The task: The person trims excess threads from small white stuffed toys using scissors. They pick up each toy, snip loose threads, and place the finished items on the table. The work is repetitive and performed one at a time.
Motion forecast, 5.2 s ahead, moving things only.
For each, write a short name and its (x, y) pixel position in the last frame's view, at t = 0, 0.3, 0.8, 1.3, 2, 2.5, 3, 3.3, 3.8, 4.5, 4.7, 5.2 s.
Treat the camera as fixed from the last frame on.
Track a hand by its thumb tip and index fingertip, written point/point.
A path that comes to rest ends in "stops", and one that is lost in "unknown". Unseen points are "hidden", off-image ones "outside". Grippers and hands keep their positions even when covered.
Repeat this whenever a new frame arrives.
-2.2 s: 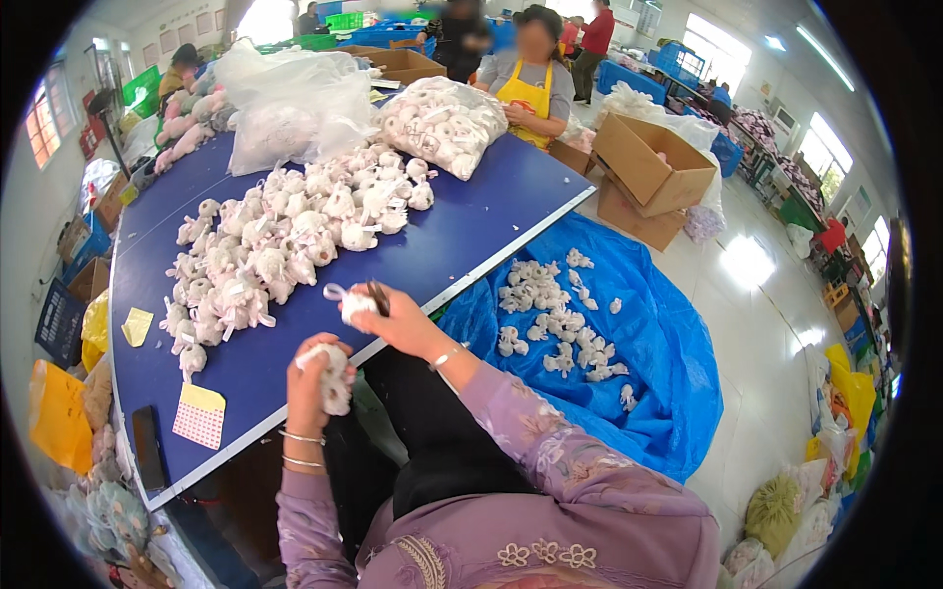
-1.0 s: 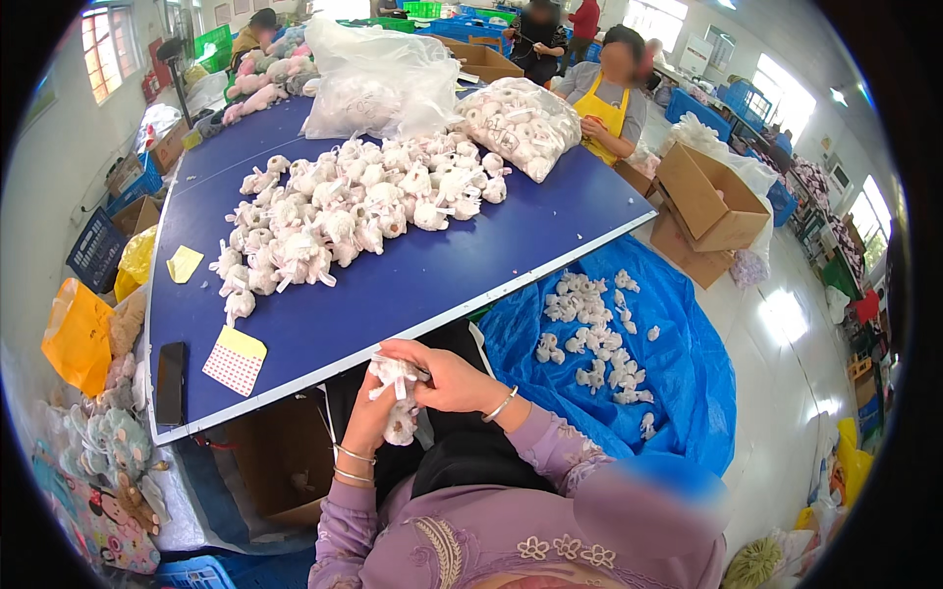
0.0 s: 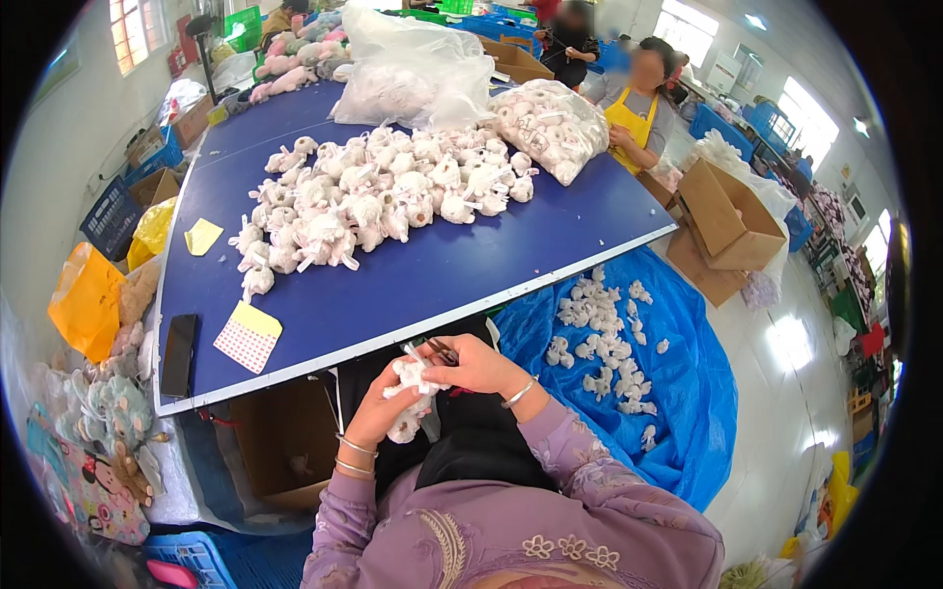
thread snips with pink cord: (443, 352) (447, 360) (440, 347) (444, 338) (441, 353) (448, 343) (459, 333) (459, 336) (461, 337) (615, 276) (576, 296) (459, 347)
small white plush toy: (414, 374) (421, 394) (418, 374) (426, 383) (411, 370) (403, 367) (423, 361) (430, 370) (438, 374) (569, 310) hidden hidden
small white plush toy: hidden hidden hidden hidden hidden hidden (409, 394) (408, 393) (406, 392) (404, 390) (422, 386) (441, 364)
small white plush toy: (404, 426) (400, 436) (410, 428) (410, 433) (415, 426) (412, 421) (408, 425) (411, 427) (409, 430) (408, 426) (423, 424) (425, 425)
left hand: (421, 389)/(424, 365) (418, 405)/(433, 381) (428, 387)/(427, 361) (427, 393)/(433, 371) (420, 377)/(421, 362) (408, 373)/(413, 363) (405, 376)/(414, 365) (418, 382)/(422, 374) (426, 390)/(430, 391) (392, 367)/(415, 369) (403, 362)/(431, 363) (409, 359)/(441, 357)
right hand: (423, 370)/(416, 357) (432, 387)/(433, 381) (422, 363)/(429, 360) (423, 357)/(430, 360) (422, 361)/(427, 359) (426, 356)/(428, 355) (440, 344)/(442, 351) (440, 345)/(443, 353) (444, 350)/(446, 360) (586, 279)/(585, 282) (491, 348)/(488, 335) (434, 369)/(438, 352)

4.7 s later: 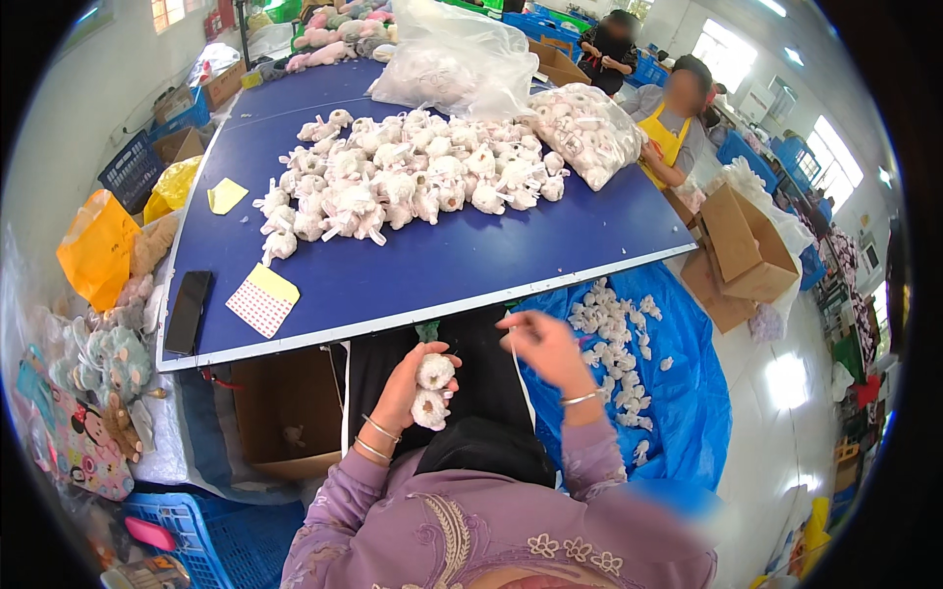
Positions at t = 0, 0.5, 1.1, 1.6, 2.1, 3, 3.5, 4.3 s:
thread snips with pink cord: (597, 300) (478, 336) (481, 340) (492, 331) (479, 343) (629, 309) (464, 361) (497, 328)
small white plush toy: (435, 371) (457, 350) (442, 346) (436, 352) (445, 347) (673, 290) hidden hidden
small white plush toy: (430, 409) (434, 410) (431, 403) (430, 405) (430, 407) (414, 391) (423, 374) (450, 357)
left hand: (420, 344)/(446, 349) (427, 341)/(457, 344) (437, 353)/(439, 335) (429, 354)/(439, 336) (447, 365)/(433, 336) (395, 342)/(407, 340) (385, 329)/(414, 323) (456, 369)/(459, 342)
right hand: (509, 341)/(507, 328) (451, 355)/(455, 338) (456, 357)/(458, 340) (469, 340)/(467, 343) (457, 356)/(459, 340) (649, 296)/(620, 281) (437, 387)/(443, 360) (470, 337)/(472, 339)

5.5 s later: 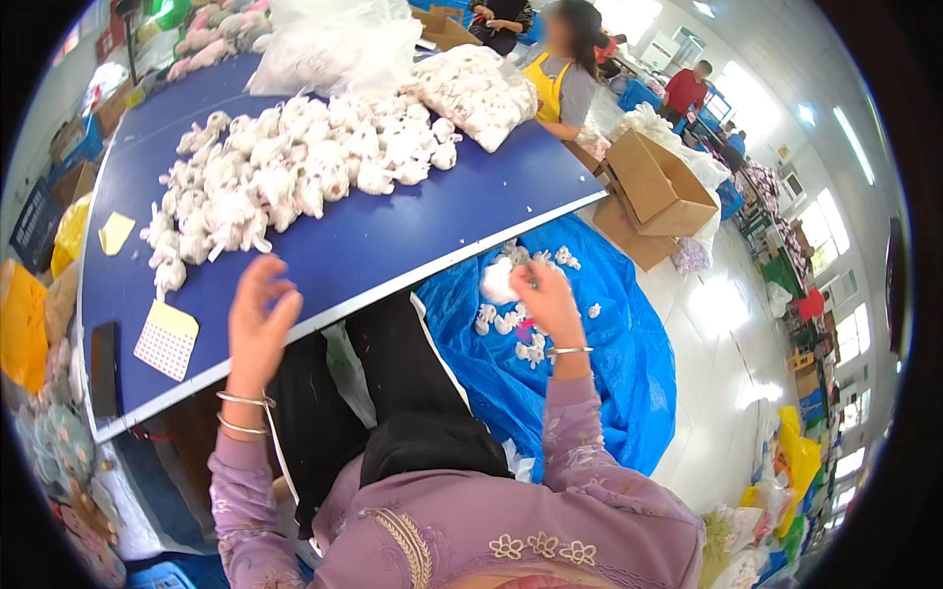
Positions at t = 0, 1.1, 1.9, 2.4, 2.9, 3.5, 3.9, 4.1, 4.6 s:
small white plush toy: hidden (261, 247) (303, 225) (330, 211) (333, 238) (338, 224) (324, 254) (322, 270) (312, 272)
left hand: (298, 298)/(278, 257) (269, 263)/(250, 233) (312, 240)/(292, 216) (336, 229)/(322, 193) (340, 258)/(320, 237) (342, 232)/(336, 209) (332, 266)/(317, 240) (326, 282)/(314, 252) (312, 276)/(308, 252)
right hand: (508, 282)/(510, 281) (413, 232)/(411, 238) stops

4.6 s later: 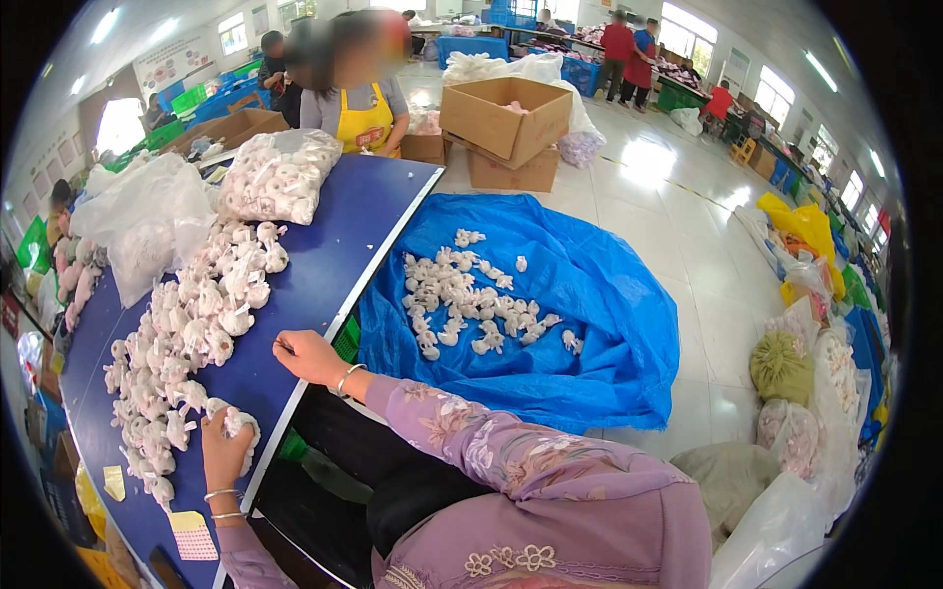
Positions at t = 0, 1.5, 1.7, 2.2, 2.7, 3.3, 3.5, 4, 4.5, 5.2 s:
thread snips with pink cord: (283, 345) (303, 459) (306, 460) (301, 435) (303, 417) (305, 453) (304, 444) (308, 446) (314, 438) (307, 413)
small white plush toy: hidden (328, 483) (326, 481) (299, 474) (289, 457) (309, 478) (305, 479) (304, 485) (307, 482) (303, 469)
small white plush toy: hidden (331, 504) (331, 503) (301, 508) (297, 507) (341, 497) (319, 506) (307, 519) (320, 517) (318, 510)
small white plush toy: (243, 426) (348, 525) (350, 526) (326, 529) (322, 531) (359, 506) (343, 527) (330, 541) (339, 540) (336, 535)
left hand: (244, 430)/(232, 413) (339, 516)/(339, 491) (342, 514)/(340, 491) (292, 522)/(298, 490) (286, 519)/(288, 486) (355, 507)/(339, 485) (327, 519)/(325, 491) (301, 539)/(309, 505) (326, 536)/(330, 496) (322, 529)/(328, 480)
right hand: (275, 346)/(282, 350) (311, 482)/(314, 473) (310, 474)/(311, 466) (297, 452)/(304, 452) (290, 437)/(298, 436) (298, 473)/(314, 471) (300, 465)/(301, 463) (301, 465)/(306, 468) (311, 463)/(315, 460) (295, 436)/(303, 438)

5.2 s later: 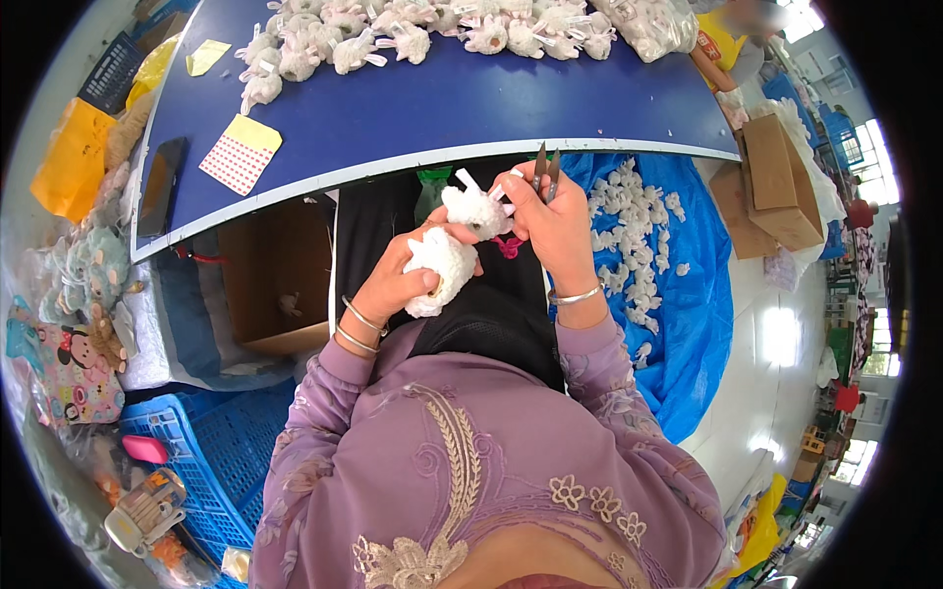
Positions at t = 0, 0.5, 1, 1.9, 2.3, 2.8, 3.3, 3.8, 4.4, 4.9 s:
thread snips with pink cord: (545, 174) (629, 168) (519, 218) (508, 211) (512, 213) (511, 219) (507, 219) (503, 227) (498, 239) (533, 218)
small white plush toy: (477, 208) (569, 191) hidden hidden hidden hidden hidden hidden hidden hidden
small white plush toy: (443, 256) (452, 251) (462, 228) (472, 231) (470, 234) (468, 233) (471, 227) (501, 212) hidden hidden
small white plush toy: (429, 296) (433, 297) (448, 281) (433, 282) (431, 280) (431, 280) (437, 279) (449, 277) (459, 238) (492, 224)
small white plush toy: hidden hidden hidden (433, 234) (430, 231) (427, 227) (429, 225) (449, 229) (445, 198) (441, 222)
left hand: (437, 281)/(478, 240) (449, 264)/(485, 247) (457, 215)/(471, 222) (456, 239)/(454, 221) (452, 231)/(451, 223) (446, 222)/(447, 216) (445, 218)/(445, 218) (453, 204)/(468, 212) (415, 176)/(444, 172) (434, 198)/(439, 191)
right hand: (510, 176)/(505, 184) (600, 165)/(599, 169) (492, 226)/(493, 226) (485, 229)/(489, 236) (484, 229)/(493, 237) (485, 232)/(498, 238) (487, 227)/(500, 230) (514, 220)/(509, 220) (460, 268)/(478, 231) (506, 233)/(514, 249)

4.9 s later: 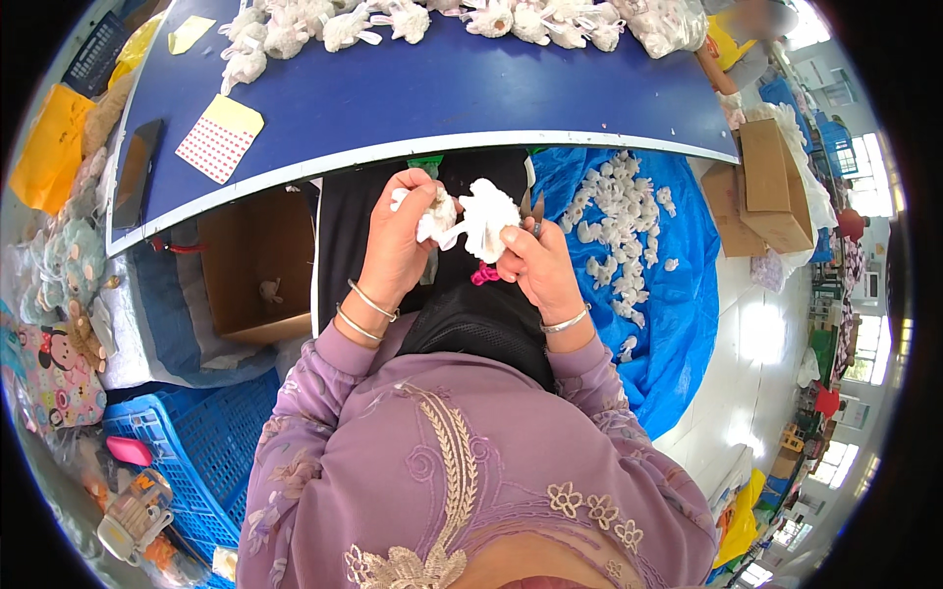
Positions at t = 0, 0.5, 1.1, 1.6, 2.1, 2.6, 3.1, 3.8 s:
thread snips with pink cord: (532, 215) (647, 212) (521, 217) (548, 201) (521, 203) (504, 211) (488, 228) (525, 204)
small white plush toy: (488, 219) (623, 204) hidden hidden hidden hidden hidden hidden
small white plush toy: (433, 215) (421, 201) (455, 215) (449, 216) (452, 216) (450, 215) (450, 216) (483, 214)
left hand: (427, 189)/(432, 181) (396, 181)/(415, 168) (445, 210)/(455, 172) (450, 199)/(461, 198) (452, 197)/(461, 194) (446, 194)/(459, 194) (445, 197)/(459, 202) (456, 205)/(485, 209)
right hand: (504, 229)/(511, 246) (632, 221)/(640, 211) (489, 220)/(491, 219) (511, 209)/(511, 221) (489, 215)/(494, 223) (507, 219)/(503, 229) (481, 239)/(492, 236) (504, 205)/(492, 217)

